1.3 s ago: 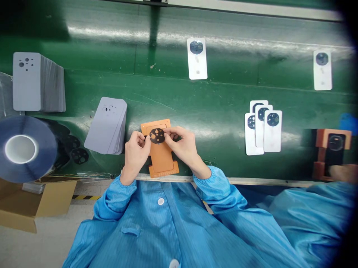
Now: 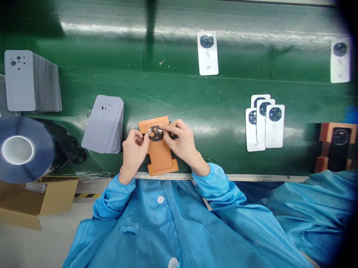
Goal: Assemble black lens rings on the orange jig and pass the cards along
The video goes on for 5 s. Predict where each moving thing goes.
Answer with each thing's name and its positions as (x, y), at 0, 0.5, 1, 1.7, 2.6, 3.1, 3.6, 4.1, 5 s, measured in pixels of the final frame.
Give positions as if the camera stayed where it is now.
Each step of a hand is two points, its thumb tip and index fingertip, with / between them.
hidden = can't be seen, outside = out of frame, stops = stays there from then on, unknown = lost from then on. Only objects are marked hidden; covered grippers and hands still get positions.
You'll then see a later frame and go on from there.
gray and white phone back card: (101, 123) (101, 123) (101, 123) (101, 123) (101, 123) (101, 123) (101, 123) (103, 125) (152, 134)
left hand: (147, 136)/(141, 140) (145, 137)/(142, 138) (147, 137)/(142, 140) (148, 136)/(140, 140) (148, 137)/(140, 140) (117, 151)/(115, 146) (101, 153)/(95, 144) (97, 148)/(86, 141) (146, 164)/(138, 160)
right hand: (166, 132)/(159, 129) (167, 130)/(163, 126) (165, 131)/(159, 128) (165, 131)/(158, 128) (171, 129)/(165, 124) (171, 133)/(165, 129) (165, 133)/(166, 131) (163, 133)/(166, 131) (164, 135)/(164, 106)

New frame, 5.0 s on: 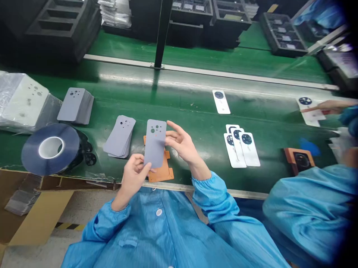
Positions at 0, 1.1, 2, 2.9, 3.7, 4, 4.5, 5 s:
black lens ring: hidden hidden hidden (151, 147) (149, 90) (150, 88) (156, 87) (156, 87)
gray and white phone back card: (155, 144) (159, 158) (161, 160) (151, 160) (149, 95) (150, 94) (157, 94) (157, 94)
blue film roll with lens ring strip: (51, 148) (51, 148) (51, 148) (51, 148) (51, 148) (51, 148) (51, 148) (60, 151)
left hand: (150, 161)/(143, 160) (157, 179)/(160, 167) (157, 179)/(159, 168) (142, 159)/(141, 153) (74, 178)/(79, 175) (90, 172)/(92, 170) (101, 169)/(105, 170) (105, 175)/(109, 174)
right hand: (164, 139)/(165, 123) (163, 150)/(159, 141) (148, 160)/(147, 146) (154, 165)/(152, 158) (143, 99)/(145, 98) (145, 102)/(147, 99) (125, 126)/(125, 125) (109, 173)/(105, 175)

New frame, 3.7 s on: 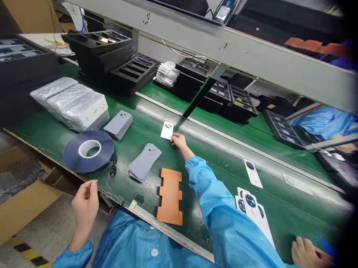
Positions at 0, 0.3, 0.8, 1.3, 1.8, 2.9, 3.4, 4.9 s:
black lens ring: hidden hidden hidden hidden (129, 186) (160, 184) (173, 180) (173, 180)
left hand: (96, 183)/(97, 181) (108, 182)/(107, 180) (124, 184)/(124, 186) (124, 191)/(128, 192) (126, 185)/(128, 183) (156, 180)/(152, 180) (163, 184)/(163, 181) (167, 179)/(162, 184)
right hand: (170, 135)/(171, 135) (171, 138)/(172, 136) (158, 153)/(155, 152) (131, 191)/(125, 192) (137, 191)/(131, 186) (167, 183)/(163, 180) (179, 180)/(176, 177) (178, 181)/(177, 178)

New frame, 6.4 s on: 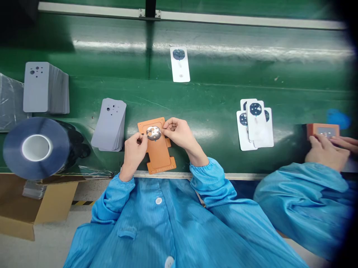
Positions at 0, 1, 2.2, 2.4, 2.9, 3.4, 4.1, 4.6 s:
gray and white phone back card: (108, 124) (108, 124) (102, 125) (97, 128) (138, 141) (137, 139) (134, 140) (155, 142)
left hand: (146, 136)/(142, 145) (146, 138)/(142, 145) (95, 140)/(84, 131) (91, 140)/(86, 136) (137, 155)/(128, 145) (137, 154)/(127, 145) (135, 155)/(125, 146) (152, 157)/(147, 145)
right hand: (162, 132)/(164, 129) (164, 132)/(164, 130) (153, 124)/(154, 125) (153, 125)/(154, 125) (153, 117)/(155, 119) (153, 125)/(156, 124) (154, 124)/(159, 123) (155, 130)/(151, 120)

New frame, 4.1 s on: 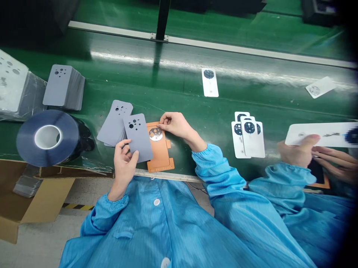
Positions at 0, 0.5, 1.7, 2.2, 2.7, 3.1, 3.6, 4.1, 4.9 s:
black lens ring: (156, 133) hidden hidden hidden hidden (145, 134) (138, 121) (156, 66) (173, 64)
gray and white phone back card: (138, 138) (157, 141) (158, 146) (158, 146) (157, 146) (146, 148) (143, 134) (156, 75) (175, 73)
left hand: (139, 150)/(130, 142) (153, 154)/(149, 143) (154, 159)/(160, 145) (154, 158)/(159, 145) (150, 153)/(152, 146) (141, 150)/(143, 148) (130, 149)/(131, 139) (75, 165)/(82, 160) (86, 150)/(92, 145)
right hand: (157, 126)/(161, 126) (158, 129)/(155, 121) (160, 133)/(157, 118) (161, 142)/(150, 132) (161, 148)/(160, 135) (156, 153)/(154, 142) (155, 141)/(155, 127) (163, 80)/(164, 78) (88, 166)/(91, 154)

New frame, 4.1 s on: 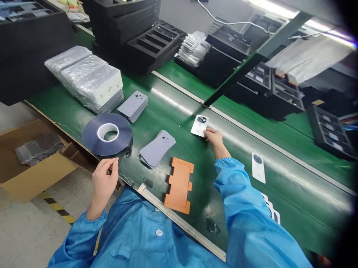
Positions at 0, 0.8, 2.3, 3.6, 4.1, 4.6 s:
black lens ring: (202, 119) (216, 125) stops
gray and white phone back card: (200, 125) (216, 132) stops
left hand: (117, 162)/(120, 160) (128, 154)/(130, 150) (131, 155)/(127, 152) (181, 172)/(179, 168) (176, 169)/(173, 167) (177, 169)/(174, 167)
right hand: (204, 132)/(205, 130) (126, 169)/(129, 159) (138, 163)/(131, 155) (197, 172)/(193, 169) (192, 171)/(188, 168) (191, 173)/(187, 169)

